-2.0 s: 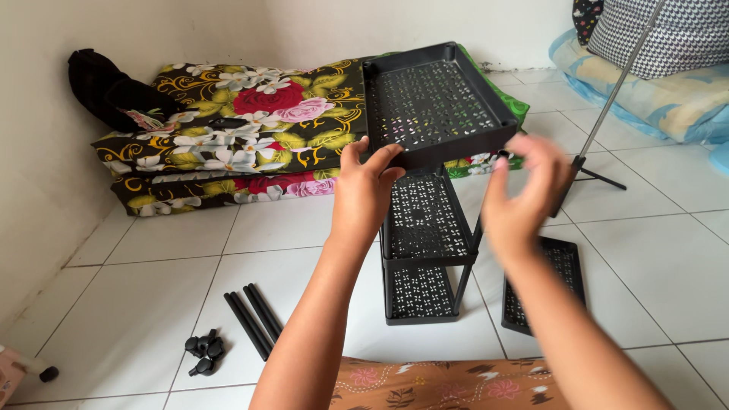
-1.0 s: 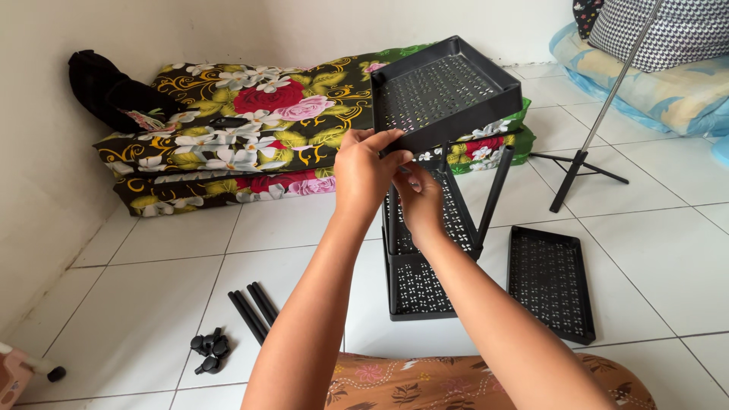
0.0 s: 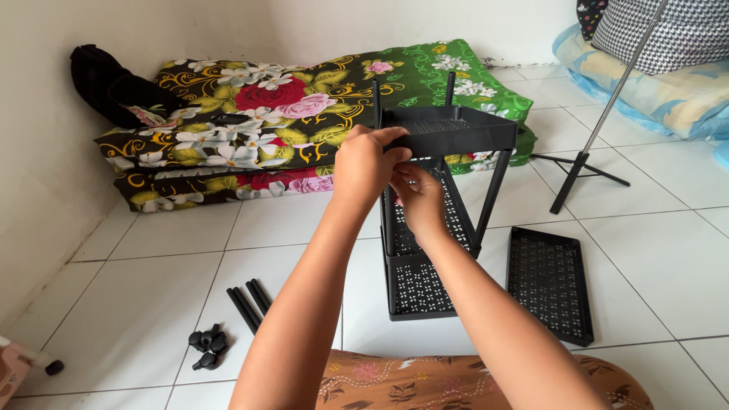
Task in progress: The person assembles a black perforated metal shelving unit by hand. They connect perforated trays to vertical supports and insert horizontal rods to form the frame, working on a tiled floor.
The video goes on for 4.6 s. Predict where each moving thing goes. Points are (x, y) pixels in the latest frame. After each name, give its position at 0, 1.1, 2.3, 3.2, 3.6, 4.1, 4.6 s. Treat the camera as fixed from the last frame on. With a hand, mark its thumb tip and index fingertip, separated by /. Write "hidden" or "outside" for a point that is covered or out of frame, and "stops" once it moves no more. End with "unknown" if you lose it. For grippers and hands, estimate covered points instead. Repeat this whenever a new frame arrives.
black perforated tray: (442, 130) (441, 104) (433, 107) (441, 111) (442, 112) (440, 113) (443, 122)
black tiered shelf frame with posts: (433, 233) (428, 228) (423, 228) (426, 234) (425, 234) (424, 233) (423, 245)
left hand: (405, 153)/(401, 129) (401, 158)/(396, 139) (396, 157)/(390, 136) (391, 153)/(386, 132) (390, 153)/(386, 133) (381, 154)/(375, 130) (366, 153)/(363, 124)
right hand: (391, 175)/(389, 169) (507, 170)/(535, 145) (495, 158)/(503, 120) (490, 170)/(501, 140) (489, 170)/(501, 142) (472, 175)/(483, 147) (451, 176)/(454, 160)

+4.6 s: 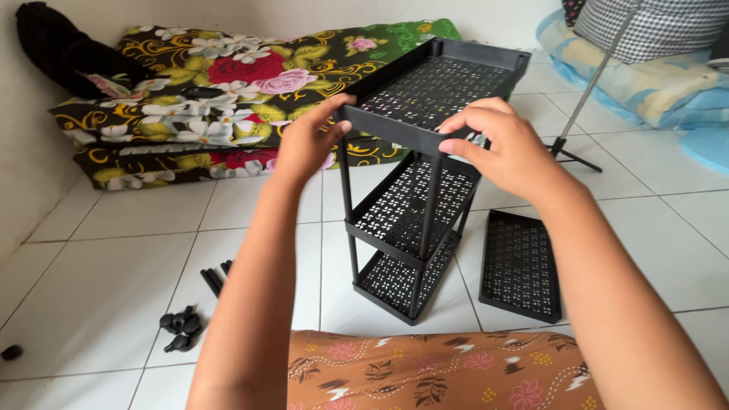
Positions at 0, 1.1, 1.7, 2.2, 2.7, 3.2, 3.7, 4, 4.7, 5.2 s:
black perforated tray: (436, 93) (450, 85) (444, 92) (439, 101) (452, 100) (453, 102) (450, 102) (447, 98) (392, 109) (392, 100)
black tiered shelf frame with posts: (411, 222) (417, 220) (416, 223) (414, 220) (409, 221) (408, 222) (407, 221) (406, 219) (391, 223) (407, 218)
left hand: (354, 125)/(351, 93) (403, 167)/(377, 135) (395, 173)/(368, 136) (338, 150)/(316, 113) (333, 147)/(329, 143) (336, 149)/(347, 153) (334, 150)/(347, 156) (322, 134)/(340, 151) (264, 119)/(285, 145) (479, 148)/(475, 130)
right hand: (443, 150)/(446, 133) (395, 145)/(405, 132) (382, 151)/(392, 136) (455, 144)/(475, 95) (328, 142)/(324, 114) (330, 141)/(325, 119) (331, 141)/(326, 123) (339, 148)/(328, 114) (460, 161)/(504, 127) (493, 150)/(496, 116)

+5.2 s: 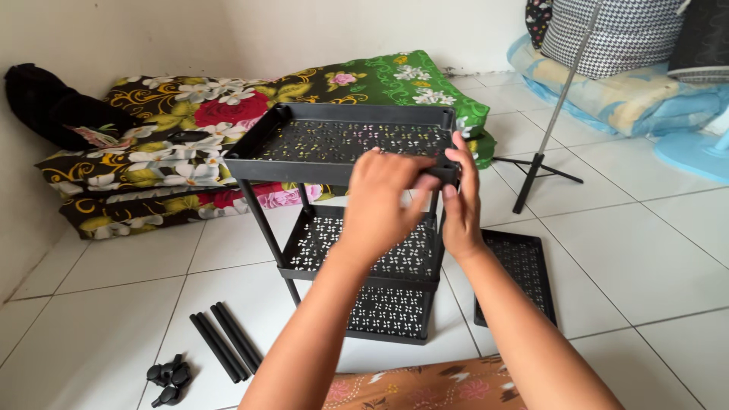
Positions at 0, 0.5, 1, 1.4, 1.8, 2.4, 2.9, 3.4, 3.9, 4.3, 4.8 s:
black perforated tray: (347, 143) (368, 128) (382, 131) (383, 129) (383, 127) (383, 129) stops
black tiered shelf frame with posts: (370, 256) (380, 250) (388, 257) (385, 255) (384, 255) (385, 256) (385, 256) (385, 255) (381, 263) (380, 256) (380, 256)
left hand: (433, 183)/(428, 166) (428, 179)/(396, 177) (357, 197)/(316, 161) (349, 198)/(321, 171) (342, 195)/(322, 175) (339, 194)/(320, 173) (343, 190)/(313, 162) (343, 195)/(316, 164) (344, 198)/(326, 167) (342, 191)/(321, 164) (349, 193)/(330, 164)
right hand: (449, 184)/(450, 151) (420, 195)/(432, 190) (349, 187)/(346, 158) (335, 189)/(342, 163) (328, 195)/(338, 168) (326, 193)/(337, 169) (327, 193)/(336, 170) (332, 198)/(341, 172) (339, 207)/(341, 174) (449, 182)/(458, 133) (451, 182)/(457, 152)

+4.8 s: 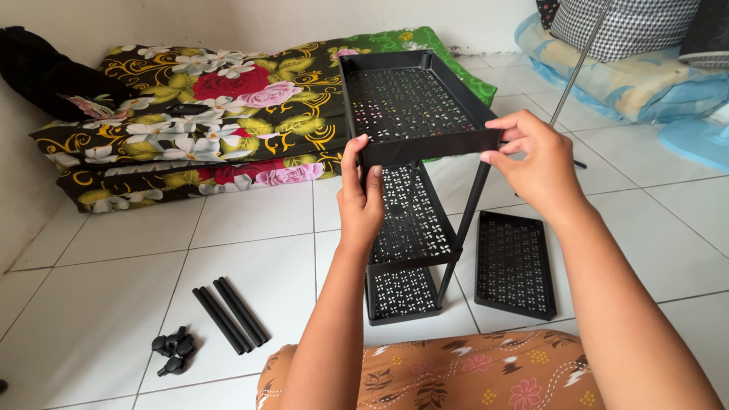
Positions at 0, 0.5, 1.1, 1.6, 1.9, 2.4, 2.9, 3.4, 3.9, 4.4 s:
black perforated tray: (415, 106) (422, 107) (428, 107) (430, 109) (432, 107) (435, 107) (435, 107) (438, 107) (433, 105) (433, 105)
black tiered shelf frame with posts: (408, 231) (414, 232) (423, 229) (429, 230) (431, 230) (434, 228) (435, 228) (440, 225) stops
left hand: (377, 167)/(360, 137) (377, 168)/(358, 138) (370, 170)/(361, 140) (372, 170)/(360, 141) (372, 169)/(361, 141) (373, 168)/(363, 140) (374, 171)/(364, 142) (375, 158)/(353, 128) (369, 131)/(351, 116) (368, 134)/(346, 110)
right hand: (483, 158)/(491, 127) (489, 159)/(501, 134) (493, 162)/(506, 133) (491, 163)/(505, 136) (492, 162)/(506, 135) (495, 162)/(507, 136) (495, 162)/(510, 134) (499, 125)/(504, 129) (501, 124)/(486, 122) (503, 124)/(486, 124)

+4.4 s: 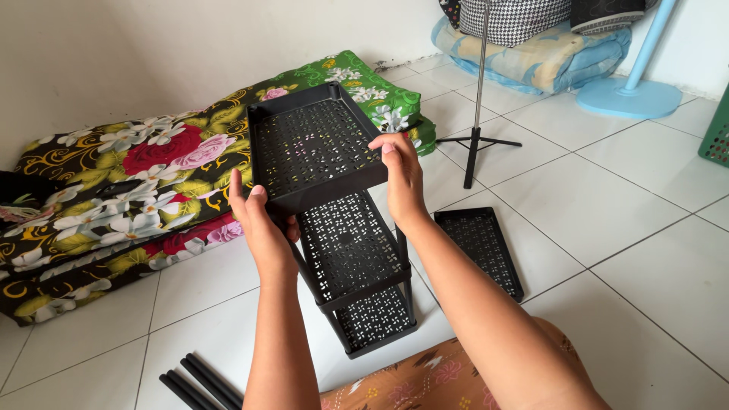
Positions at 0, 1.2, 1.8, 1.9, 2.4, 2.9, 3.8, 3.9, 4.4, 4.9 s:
black perforated tray: (316, 146) (321, 150) (314, 151) (314, 149) (310, 152) (301, 149) (359, 301) stops
black tiered shelf frame with posts: (352, 254) (350, 257) (343, 261) (343, 260) (340, 264) (337, 257) (327, 205) (326, 204) (317, 206) (316, 205)
left hand: (256, 190)/(234, 169) (259, 130)/(227, 125) (278, 163)/(241, 155) (278, 163)/(239, 155) (262, 168)/(238, 168) (257, 198)/(239, 176) (328, 341)/(317, 318) (326, 339)/(313, 315) (310, 241)/(301, 237) (318, 237)/(297, 237)
right hand: (387, 148)/(373, 151) (388, 153)/(374, 154) (381, 97)/(376, 84) (373, 72)/(384, 48) (358, 136)/(369, 162) (371, 158)/(373, 161) (399, 307)/(400, 296) (401, 307)/(398, 289) (360, 221)/(372, 203) (351, 229)/(364, 223)

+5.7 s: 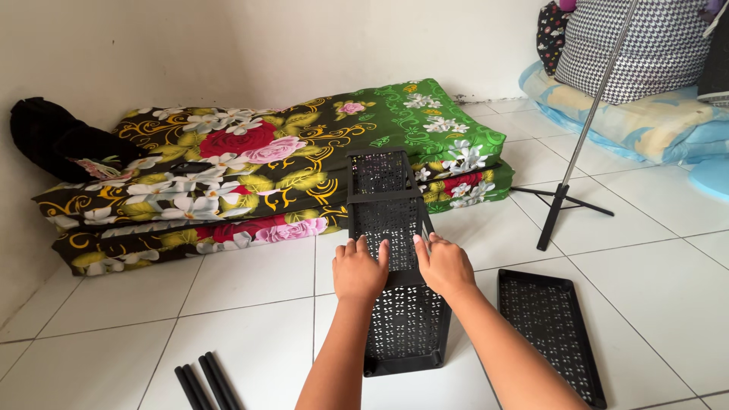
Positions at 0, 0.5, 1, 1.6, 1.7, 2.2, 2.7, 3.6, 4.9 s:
black perforated tray: (404, 321) (408, 319) (410, 319) (415, 321) (416, 322) (416, 324) (415, 325) (417, 344) (415, 352)
left hand: (385, 243)/(361, 239) (388, 239)/(366, 239) (389, 240)/(370, 243) (379, 258)/(345, 248) (379, 260)/(345, 249) (376, 267)/(345, 253) (378, 271)/(348, 257) (380, 297)/(350, 276) (379, 305)/(350, 284)
right hand: (418, 238)/(430, 244) (422, 232)/(431, 237) (424, 230)/(430, 236) (436, 249)/(444, 233) (435, 251)/(444, 233) (438, 259)/(447, 237) (440, 265)/(451, 238) (449, 292)/(462, 255) (450, 301)/(465, 262)

